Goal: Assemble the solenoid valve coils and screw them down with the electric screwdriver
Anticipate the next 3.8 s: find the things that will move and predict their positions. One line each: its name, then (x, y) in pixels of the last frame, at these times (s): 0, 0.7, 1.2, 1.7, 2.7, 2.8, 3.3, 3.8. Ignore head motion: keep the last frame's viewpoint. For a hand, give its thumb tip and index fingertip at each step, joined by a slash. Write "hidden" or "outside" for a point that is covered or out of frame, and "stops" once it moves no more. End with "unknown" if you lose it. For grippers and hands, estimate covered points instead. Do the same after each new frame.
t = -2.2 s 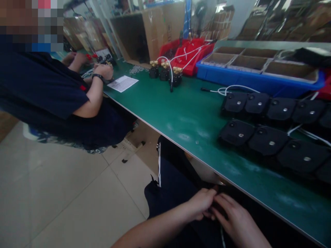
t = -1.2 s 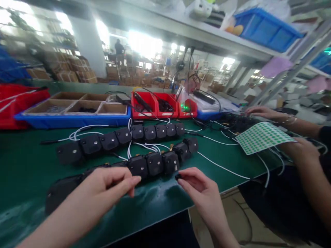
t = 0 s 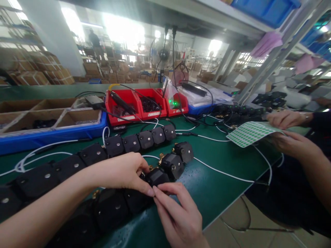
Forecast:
black solenoid valve unit: (157, 179) (157, 179) (162, 174) (159, 164) (164, 168) stops
left hand: (154, 193)/(142, 186) (153, 192)/(140, 186) (161, 188)/(141, 195) (156, 154)/(142, 161) (164, 177)/(152, 178) stops
right hand: (160, 198)/(152, 191) (157, 193)/(155, 194) (158, 189)/(156, 194) (169, 185)/(165, 180) (171, 180)/(166, 180) (170, 181)/(166, 183) (170, 180)/(164, 174) (169, 180)/(166, 177)

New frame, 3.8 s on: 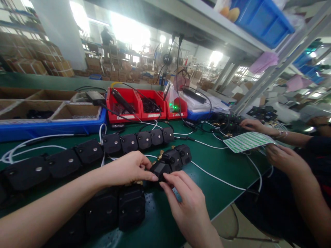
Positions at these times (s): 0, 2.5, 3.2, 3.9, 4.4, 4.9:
left hand: (159, 179)/(147, 181) (169, 179)/(150, 177) (165, 157)/(155, 185) (122, 204)/(126, 182) (119, 222)/(121, 204) (125, 215)/(117, 204)
right hand: (166, 182)/(162, 179) (153, 179)/(158, 176) (145, 193)/(134, 182) (146, 213)/(138, 215) (128, 223)/(119, 221) (123, 220)/(122, 214)

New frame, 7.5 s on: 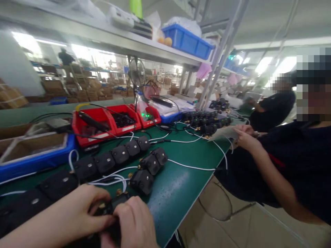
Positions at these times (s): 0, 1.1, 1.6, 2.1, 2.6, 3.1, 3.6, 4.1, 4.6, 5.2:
black solenoid valve unit: (119, 205) (128, 202) (130, 197) stops
black solenoid valve unit: outside outside outside outside (90, 225) (92, 222) (97, 227) (87, 227) (89, 224) (93, 222)
right hand: (111, 221)/(114, 217) (124, 216)/(110, 205) outside outside (90, 242)/(74, 246) (89, 238)/(78, 241) outside (83, 241)/outside (86, 238)/(75, 247) (85, 239)/(81, 243)

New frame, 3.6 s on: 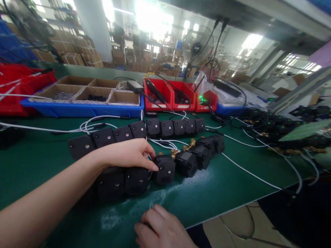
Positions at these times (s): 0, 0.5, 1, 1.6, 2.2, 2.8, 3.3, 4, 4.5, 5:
black solenoid valve unit: (137, 181) (137, 181) (137, 181) (137, 181) (137, 181) (137, 181) (137, 181) (135, 181) (136, 172) (134, 173)
left hand: (160, 171)/(153, 166) (160, 177)/(150, 169) (161, 177)/(152, 169) (162, 169)/(149, 169) (164, 170)/(150, 171) (166, 170)/(148, 170) (162, 131)/(160, 159) (138, 170)/(133, 163) (128, 181)/(139, 160) (128, 181)/(137, 170)
right hand: (138, 228)/(135, 232) (165, 173)/(162, 177) (165, 173)/(161, 174) (162, 173)/(162, 174) (163, 171)/(162, 173) (162, 172)/(160, 167) (166, 176)/(162, 169) (152, 180)/(142, 178) (128, 182)/(125, 183) (131, 184)/(124, 180)

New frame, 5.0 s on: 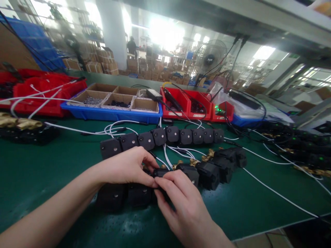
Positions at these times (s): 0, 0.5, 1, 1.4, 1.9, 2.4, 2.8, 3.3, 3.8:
black solenoid valve unit: (140, 195) (140, 195) (140, 195) (140, 195) (140, 195) (138, 181) stops
left hand: (156, 185)/(161, 176) (160, 185)/(163, 175) (160, 185)/(162, 170) (155, 133)/(153, 155) (151, 131)/(145, 165) (132, 196)/(142, 175) (131, 193)/(140, 178) (133, 196)/(139, 178) (133, 195)/(138, 181)
right hand: (160, 188)/(154, 184) (159, 187)/(157, 184) (159, 187)/(158, 185) (155, 168)/(149, 161) (137, 162)/(132, 167) (139, 192)/(133, 198) (137, 192)/(129, 192) (134, 194)/(133, 191) (133, 193)/(132, 194)

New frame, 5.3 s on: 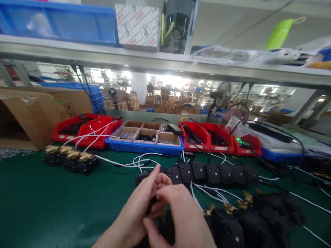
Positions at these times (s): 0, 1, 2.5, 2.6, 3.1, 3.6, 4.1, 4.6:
black solenoid valve unit: hidden (146, 241) (146, 228) (146, 229) (148, 228) (147, 228) (150, 227) (151, 227)
left hand: (163, 164)/(168, 189) (142, 180)/(137, 198) outside/(149, 222) (143, 246)/(149, 222) (143, 245)/(148, 223) (145, 240)/(149, 226) (148, 243)/(149, 227) (150, 238)/(148, 227)
right hand: (158, 206)/(155, 195) (159, 220)/(151, 221) (148, 235)/(141, 247) (146, 241)/outside (147, 242)/outside (140, 242)/outside (146, 244)/(142, 243) (145, 240)/outside

